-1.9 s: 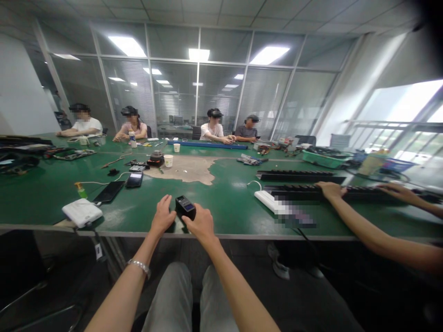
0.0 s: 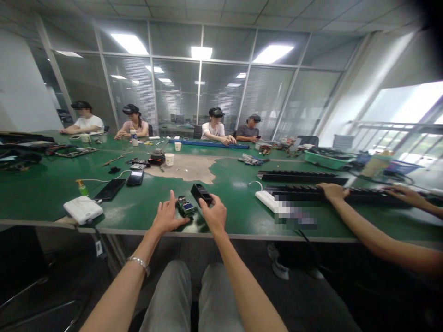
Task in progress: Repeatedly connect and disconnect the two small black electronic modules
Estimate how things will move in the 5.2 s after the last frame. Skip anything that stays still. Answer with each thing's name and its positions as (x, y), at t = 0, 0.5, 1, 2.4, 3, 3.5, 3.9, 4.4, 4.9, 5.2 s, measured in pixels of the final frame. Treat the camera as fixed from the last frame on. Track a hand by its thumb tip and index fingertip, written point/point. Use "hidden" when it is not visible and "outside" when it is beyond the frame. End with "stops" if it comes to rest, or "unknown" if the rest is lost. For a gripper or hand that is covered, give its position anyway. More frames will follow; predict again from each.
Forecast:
black plastic module casing: (201, 195) (186, 197) (185, 205) (199, 202) (201, 196) (189, 198) (186, 202) (187, 203) (192, 193) (204, 200)
right hand: (203, 200)/(209, 195) (185, 203)/(194, 198) (183, 212)/(192, 206) (199, 208)/(208, 201) (201, 201)/(208, 198) (187, 204)/(196, 201) (185, 209)/(194, 206) (184, 211)/(193, 206) (195, 197)/(198, 196) (206, 204)/(211, 201)

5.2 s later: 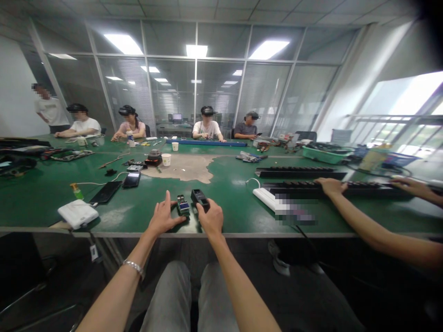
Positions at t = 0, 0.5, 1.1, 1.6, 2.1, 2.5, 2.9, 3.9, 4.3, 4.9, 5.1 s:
black plastic module casing: (199, 200) (200, 203) (186, 197) (182, 201) (181, 203) (184, 195) (201, 200) (183, 198) (180, 203) (182, 202) (190, 194)
left hand: (185, 218)/(168, 191) (185, 218)/(170, 191) (183, 219)/(168, 191) (181, 217)/(167, 190) (179, 216)/(170, 191) (184, 219)/(169, 191) (184, 220)/(168, 192) (182, 220)/(165, 191) (181, 219)/(165, 191) (185, 221)/(174, 200) (186, 222)/(177, 201)
right hand: (201, 204)/(206, 201) (198, 209)/(210, 201) (185, 202)/(193, 199) (179, 208)/(189, 204) (179, 208)/(187, 206) (184, 199)/(191, 198) (200, 204)/(208, 201) (181, 202)/(189, 200) (177, 208)/(187, 205) (181, 202)/(188, 202) (192, 195)/(196, 195)

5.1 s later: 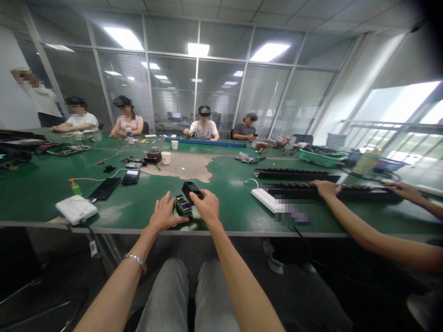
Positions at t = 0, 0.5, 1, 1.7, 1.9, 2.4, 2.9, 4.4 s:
black plastic module casing: (192, 192) (200, 200) (200, 201) (182, 196) (181, 200) (184, 200) (203, 189) (183, 195)
left hand: (186, 219)/(177, 199) (186, 218)/(177, 199) (186, 219)/(176, 197) (181, 215)/(172, 194) (179, 214)/(171, 192) (178, 213)/(174, 193) (188, 217)/(179, 198) (178, 214)/(173, 195)
right hand: (193, 193)/(197, 193) (199, 203)/(207, 201) (199, 205)/(206, 201) (182, 203)/(190, 198) (181, 208)/(188, 203) (182, 206)/(190, 204) (204, 194)/(209, 190) (182, 202)/(191, 192)

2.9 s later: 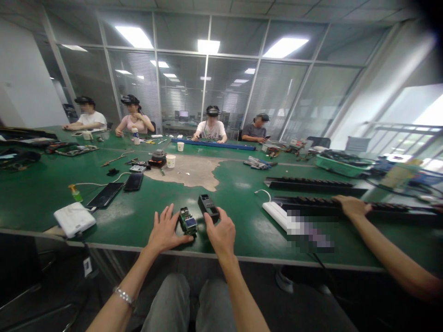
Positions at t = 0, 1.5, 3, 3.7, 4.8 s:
black plastic module casing: (208, 207) (185, 213) (204, 216) (187, 212) (191, 205)
left hand: (190, 238)/(181, 213) (180, 233)/(175, 210) (188, 235)/(180, 213) stops
right hand: (209, 214)/(216, 207) (184, 222)/(194, 210) (204, 224)/(215, 214) (188, 219)/(196, 211) (190, 211)/(199, 203)

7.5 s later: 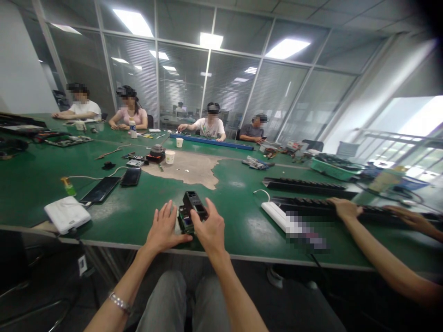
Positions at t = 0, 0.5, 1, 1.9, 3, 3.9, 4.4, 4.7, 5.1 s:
black plastic module casing: (195, 206) (205, 212) (204, 213) (189, 211) (191, 208) (206, 213) (202, 207) (191, 211) (186, 216)
right hand: (196, 211)/(208, 198) (206, 219)/(215, 208) (205, 219)/(214, 209) (189, 221)/(200, 204) (193, 214)/(203, 201) (206, 220)/(218, 208) (206, 214)/(215, 203) (192, 220)/(202, 204) (189, 226)/(200, 207)

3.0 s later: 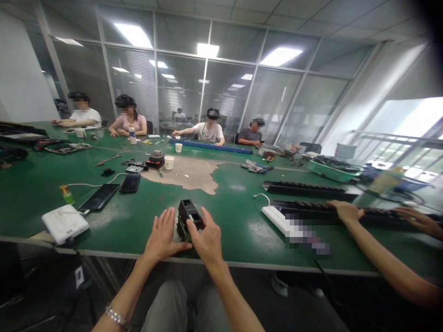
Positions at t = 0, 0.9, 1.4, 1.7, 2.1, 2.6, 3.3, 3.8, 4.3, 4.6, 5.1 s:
black plastic module casing: (190, 215) (206, 220) (202, 214) (190, 218) (186, 223) (186, 224) (206, 216) (206, 219) (196, 214) (188, 218) (186, 224)
right hand: (192, 220)/(203, 207) (205, 227)/(218, 214) (205, 221)/(214, 209) (192, 227)/(202, 211) (188, 233)/(200, 214) (185, 234)/(196, 216) (208, 221)/(217, 209) (206, 226)/(219, 211) (199, 220)/(208, 205) (190, 227)/(200, 208) (186, 232)/(199, 212)

